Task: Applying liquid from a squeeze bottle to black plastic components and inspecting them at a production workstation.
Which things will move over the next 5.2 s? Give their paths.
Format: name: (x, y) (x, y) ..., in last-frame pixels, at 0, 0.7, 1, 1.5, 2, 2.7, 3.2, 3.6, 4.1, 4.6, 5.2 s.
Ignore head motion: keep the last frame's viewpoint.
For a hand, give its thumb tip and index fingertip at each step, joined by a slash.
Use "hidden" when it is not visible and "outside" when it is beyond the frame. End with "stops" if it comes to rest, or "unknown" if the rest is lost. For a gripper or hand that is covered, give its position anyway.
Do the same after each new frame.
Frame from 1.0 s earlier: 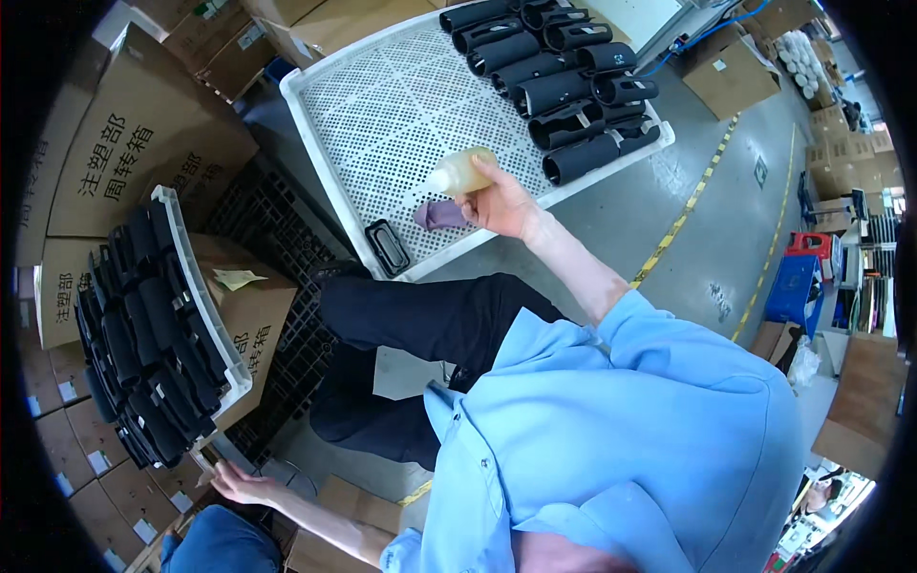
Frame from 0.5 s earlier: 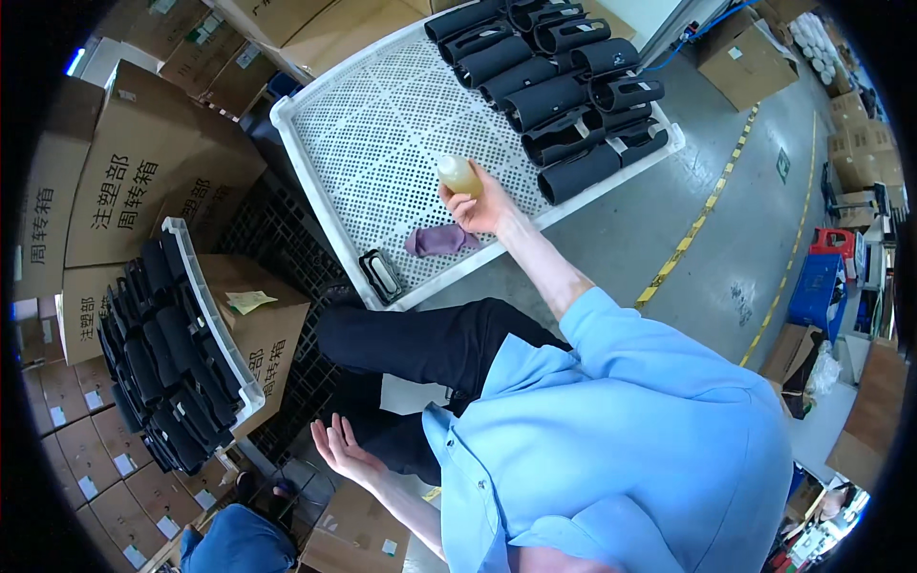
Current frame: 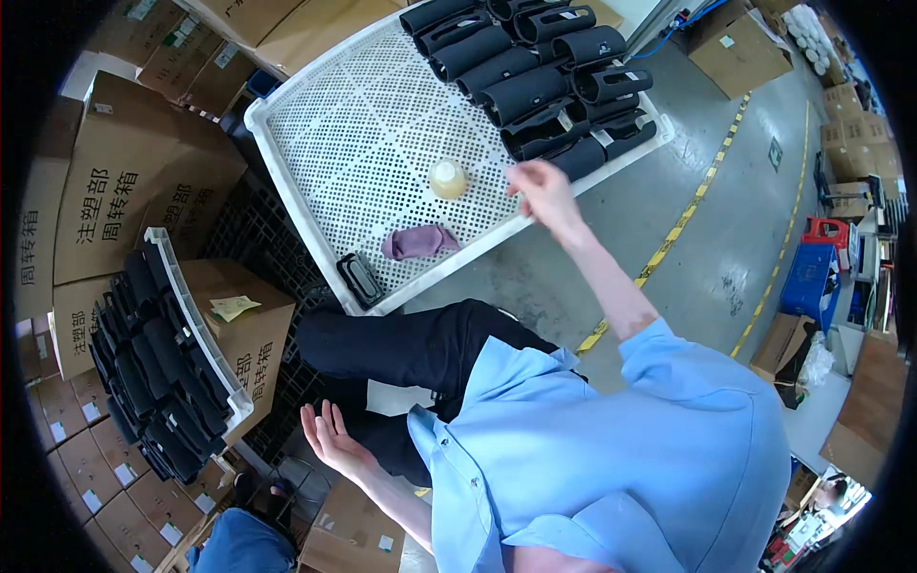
black fabric-covered cylindrical shell: (612, 83) (580, 41) (325, 386) (335, 425) (329, 433) (290, 469) (301, 465) (285, 460) (260, 446) (244, 470) (254, 466)
right hand: (513, 164)/(510, 178) (606, 98)/(596, 76) (395, 365)/(360, 325) (403, 403)/(373, 381) (399, 416)/(369, 394) (393, 399)/(365, 385) (386, 412)/(356, 398) (347, 428)/(314, 434) (256, 398)/(247, 393) (248, 435)/(232, 427) (260, 442)/(256, 428)

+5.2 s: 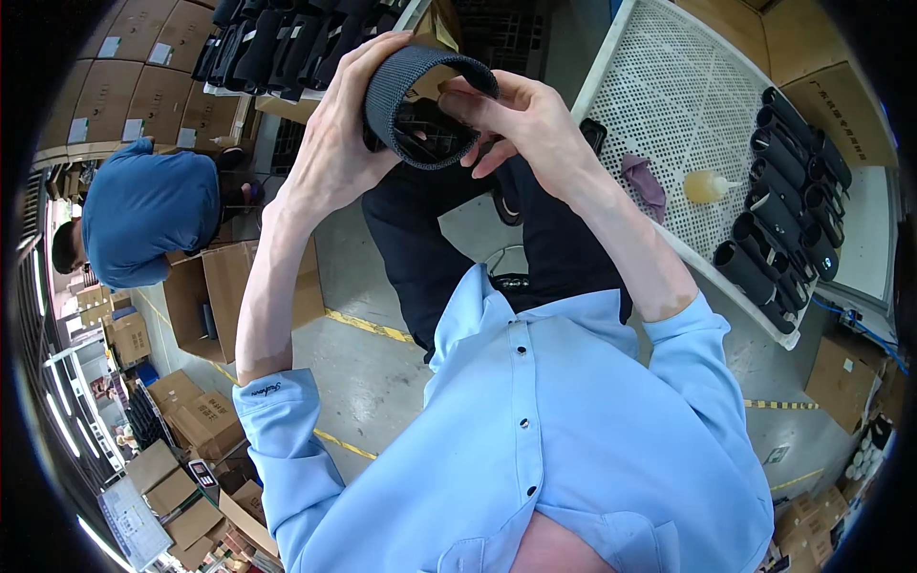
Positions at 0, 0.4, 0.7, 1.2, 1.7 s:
black fabric-covered cylindrical shell: (426, 105) (434, 117) (415, 113) (427, 118) (438, 120)
left hand: (407, 133)/(410, 44) (424, 136)/(431, 48) (426, 141)/(418, 45) (439, 145)/(425, 44) (445, 141)/(437, 47)
right hand: (456, 104)/(446, 96) (452, 117)/(450, 120) (458, 112)/(439, 127) (471, 119)/(446, 122) (479, 121)/(450, 126)

